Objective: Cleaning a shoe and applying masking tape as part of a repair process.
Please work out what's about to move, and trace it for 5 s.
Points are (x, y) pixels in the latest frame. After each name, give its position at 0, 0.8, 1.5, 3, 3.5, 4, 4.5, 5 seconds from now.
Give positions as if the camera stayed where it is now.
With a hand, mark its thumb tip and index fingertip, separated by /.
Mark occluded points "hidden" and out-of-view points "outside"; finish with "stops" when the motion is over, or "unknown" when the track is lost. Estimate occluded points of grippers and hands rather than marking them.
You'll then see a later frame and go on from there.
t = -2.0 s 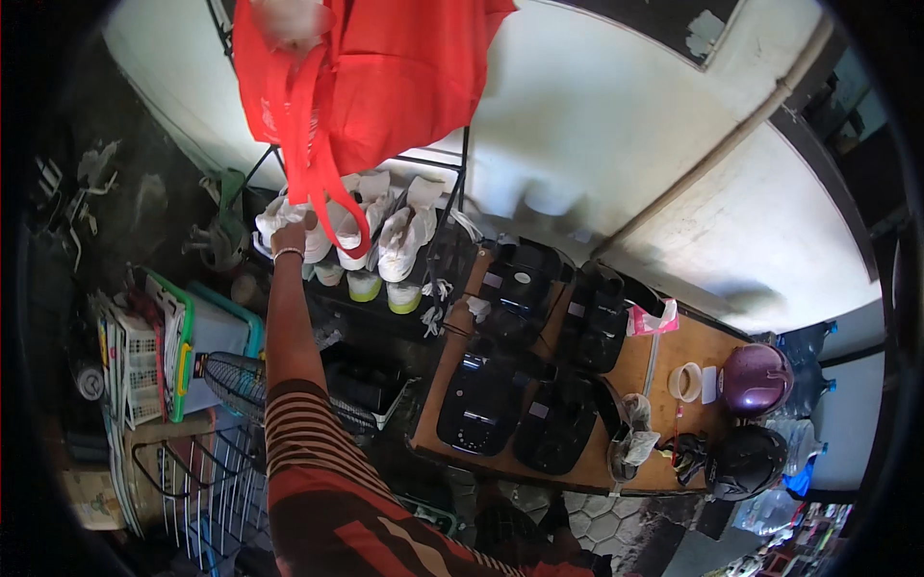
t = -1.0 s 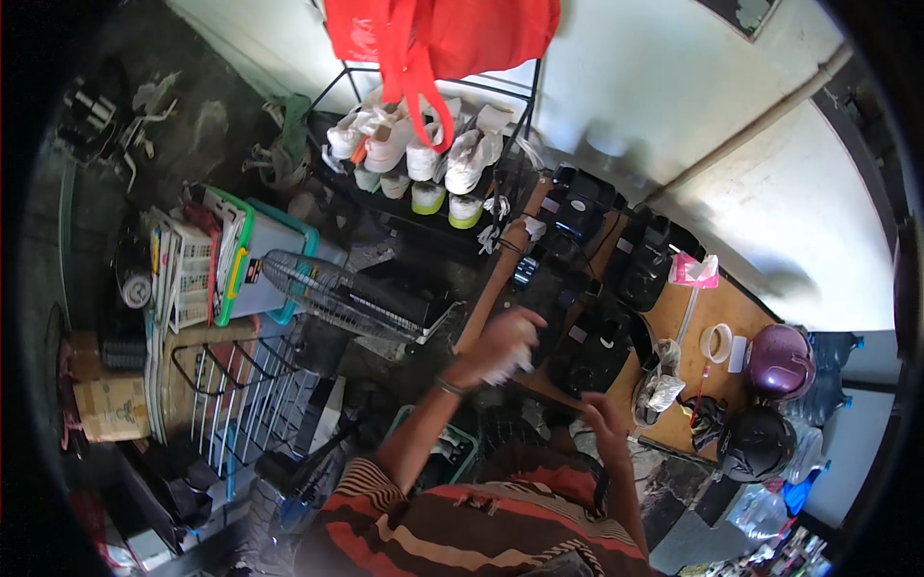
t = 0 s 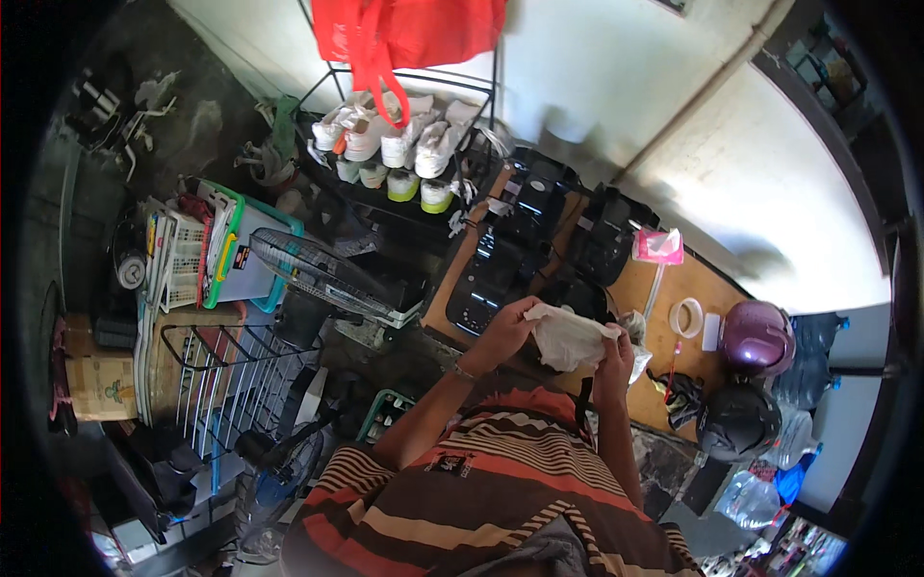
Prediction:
white tissue sheet: (570, 339) (566, 382) (598, 407) (621, 372) (620, 369) (629, 370) (622, 372) (620, 372)
left hand: (539, 322)/(548, 317) (550, 364)/(559, 370) (573, 378)/(572, 386) (601, 354)/(593, 350) (602, 388)/(597, 384) (607, 381)/(605, 378) (605, 381)/(601, 380) (589, 378)/(592, 375)
right hand: (605, 332)/(603, 324) (586, 377)/(577, 374) (620, 405)/(616, 402) (650, 355)/(642, 359) (642, 385)/(642, 378) (648, 381)/(650, 373) (644, 375)/(645, 366) (653, 379)/(652, 373)

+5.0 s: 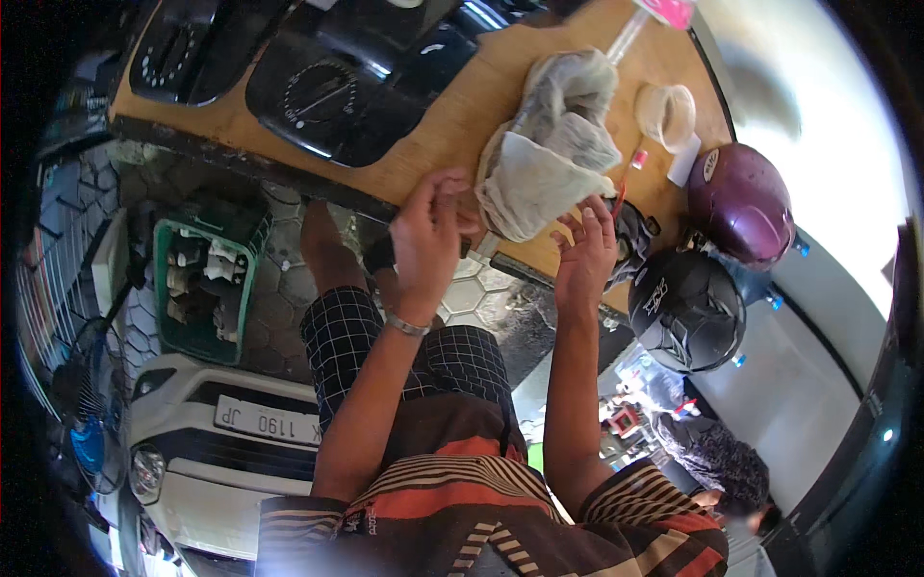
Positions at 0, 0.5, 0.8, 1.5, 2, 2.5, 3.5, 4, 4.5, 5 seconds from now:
white tissue sheet: (531, 185) (531, 185) (531, 185) (590, 198) outside hidden hidden hidden hidden hidden
tissue-wrapped sneaker: (556, 130) (556, 130) (556, 130) (625, 163) (716, 443) (555, 219) hidden hidden hidden hidden
left hand: (454, 185)/(461, 177) (444, 172)/(456, 153) (433, 191)/(455, 177) (478, 203)/(520, 164) (664, 523)/(750, 380) (416, 521)/(335, 286) unknown
right hand: (591, 211)/(588, 196) (618, 87)/(603, 65) (602, 78)/(575, 52) (721, 166)/(669, 107) (894, 351)/(826, 264) unknown

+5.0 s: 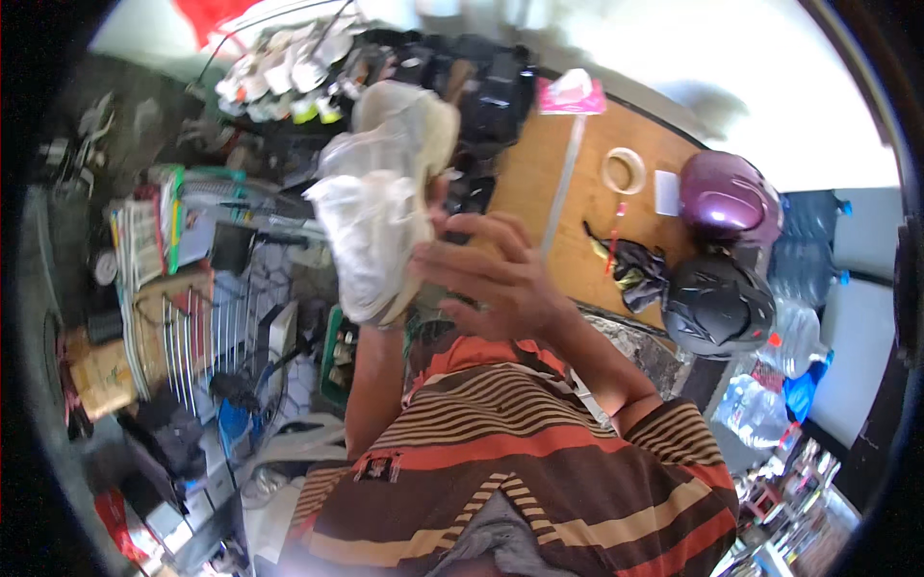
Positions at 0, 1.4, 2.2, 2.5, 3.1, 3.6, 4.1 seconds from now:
white tissue sheet: (370, 238) (392, 217) (295, 369) (295, 373) (324, 330) (337, 258) (371, 211)
tissue-wrapped sneaker: (387, 190) (403, 181) (290, 316) (289, 317) (326, 268) (354, 202) (386, 171)
red toothbrush: (614, 237) (635, 178) (410, 262) (378, 294) (454, 228) (634, 192) (456, 275)
left hand: (359, 204)/(435, 182) (376, 188)/(441, 167) (278, 334)/(326, 289) (282, 340)/(326, 302) (299, 284)/(360, 244) (330, 227)/(389, 175) (357, 179)/(432, 156)
right hand: (456, 293)/(434, 263) (641, 195)/(643, 198) (432, 289)/(430, 278) (411, 314)/(406, 304) (487, 248)/(485, 240) (640, 202)/(642, 204) (507, 247)/(499, 234)

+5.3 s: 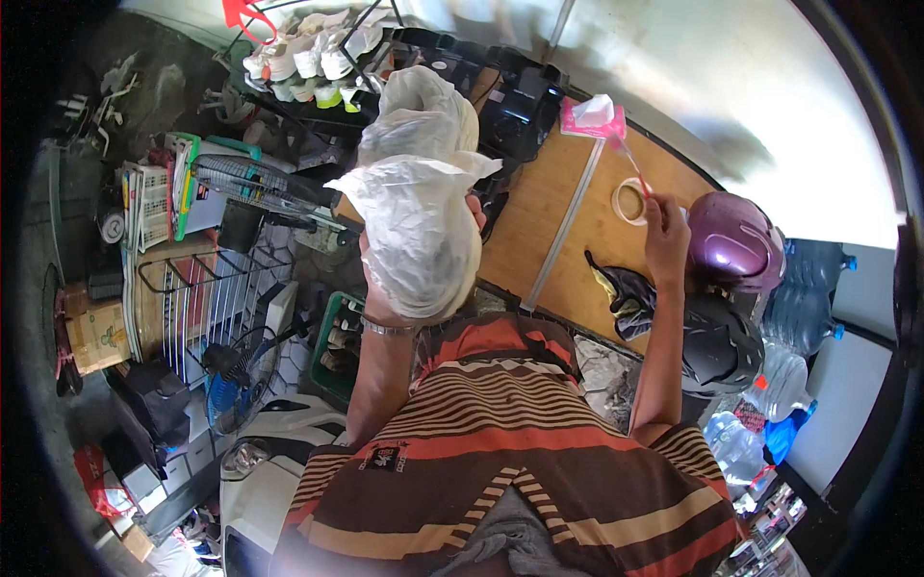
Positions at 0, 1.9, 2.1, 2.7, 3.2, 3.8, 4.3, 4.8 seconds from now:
white tissue sheet: (414, 228) (452, 270) (450, 283) (436, 300) (424, 303) (412, 303) (406, 323) (397, 322)
tissue-wrapped sneaker: (419, 185) (411, 199) (406, 210) (388, 226) (384, 238) (381, 232) (378, 233) (373, 232)
red toothbrush: (635, 169) (418, 198) (417, 189) (390, 264) (452, 340) (456, 365) (418, 405) (407, 403)
left hand: (378, 197)/(463, 178) (365, 227)/(394, 183) (385, 236)/(377, 187) (365, 262)/(371, 216) (368, 277)/(358, 220) (353, 277)/(358, 216) (346, 283)/(347, 212) (335, 286)/(343, 212)
right hand: (652, 207)/(649, 205) (443, 235)/(435, 188) (443, 234)/(441, 187) (430, 285)/(426, 263) (450, 316)/(434, 284) (470, 305)/(448, 303) (426, 335)/(407, 318) (424, 346)/(391, 331)

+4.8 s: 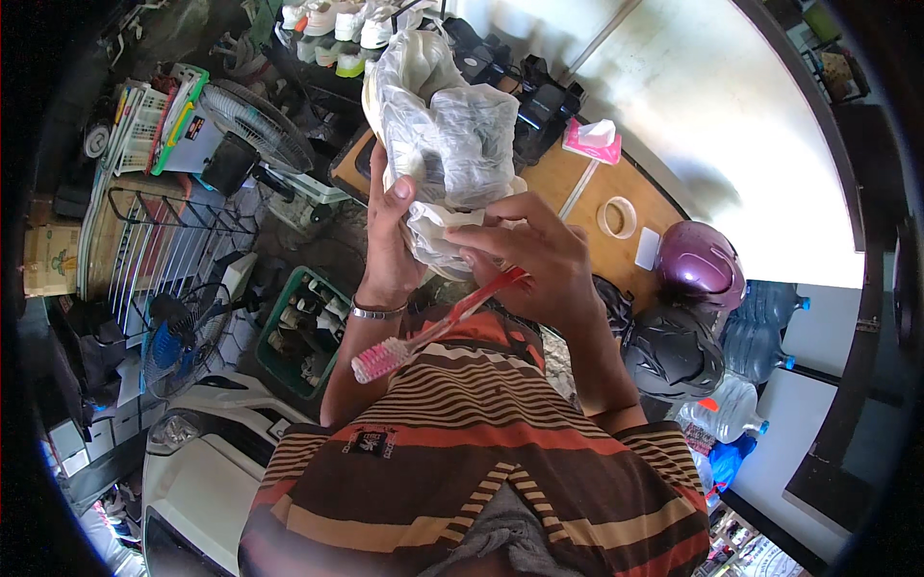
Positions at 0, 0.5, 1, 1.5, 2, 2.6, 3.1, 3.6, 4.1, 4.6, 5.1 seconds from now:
white tissue sheet: (448, 235) (466, 230) (454, 243) (455, 267) (452, 252) (446, 242) (440, 231) (409, 239) (358, 268) (336, 299) (388, 275)
tissue-wrapped sneaker: (440, 147) (444, 148) (446, 152) (436, 165) (452, 165) (458, 161) (455, 161) (427, 181) (383, 204) (354, 223) (411, 191)
red toothbrush: (445, 323) (585, 288) (498, 325) (579, 351) (635, 229) (635, 234) (598, 189) (501, 170) (391, 223) (428, 247) (471, 231)
left hand: (402, 177)/(400, 132) (418, 190)/(397, 136) (403, 191)/(419, 150) (360, 198)/(458, 137) (392, 201)/(475, 147) (434, 158)/(491, 153) (443, 166)/(497, 148) (399, 193)/(453, 178) (338, 227)/(385, 206) (340, 238)/(398, 200) (403, 194)/(455, 184)
right hand: (470, 265)/(455, 232) (538, 216)/(529, 199) (506, 230)/(499, 214) (509, 246)/(517, 215) (572, 218)/(576, 209) (642, 243)/(646, 250) (601, 222)/(599, 221) (486, 237)/(490, 202) (434, 245)/(425, 227) (455, 271)/(464, 274) (522, 251)/(523, 245)

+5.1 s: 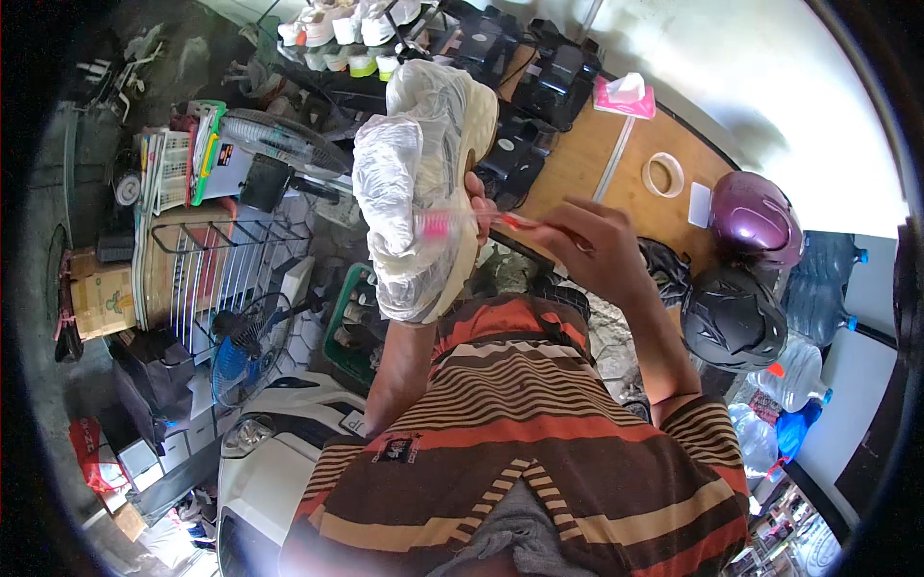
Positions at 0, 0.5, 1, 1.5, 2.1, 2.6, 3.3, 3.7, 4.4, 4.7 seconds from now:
white tissue sheet: (413, 274) (463, 237) (500, 226) (515, 220) (538, 200) (534, 170) (495, 175) (474, 181) stops
tissue-wrapped sneaker: (422, 188) (465, 159) (509, 149) (522, 142) (515, 133) (468, 113) (425, 124) (409, 132) stops
red toothbrush: (488, 219) (672, 191) (604, 175) (605, 219) (670, 179) (648, 151) (524, 195) (532, 218) (507, 200) (517, 188)
left hand: (414, 192)/(467, 172) (447, 172)/(499, 144) (486, 149)/(537, 142) (505, 134)/(556, 133) (467, 134)/(506, 113) (482, 154)/(420, 117) (457, 166)/(387, 133) (460, 187)/(379, 149) (378, 155)/(364, 147) (377, 152)/(376, 135)
right hand: (543, 233)/(546, 225) (680, 209)/(679, 214) (638, 202)/(624, 201) (634, 231)/(634, 216) (680, 197)/(680, 203) (661, 186)/(659, 183) (579, 214)/(573, 200) (587, 211)/(581, 202) (560, 179)/(559, 173) (565, 165)/(563, 160)

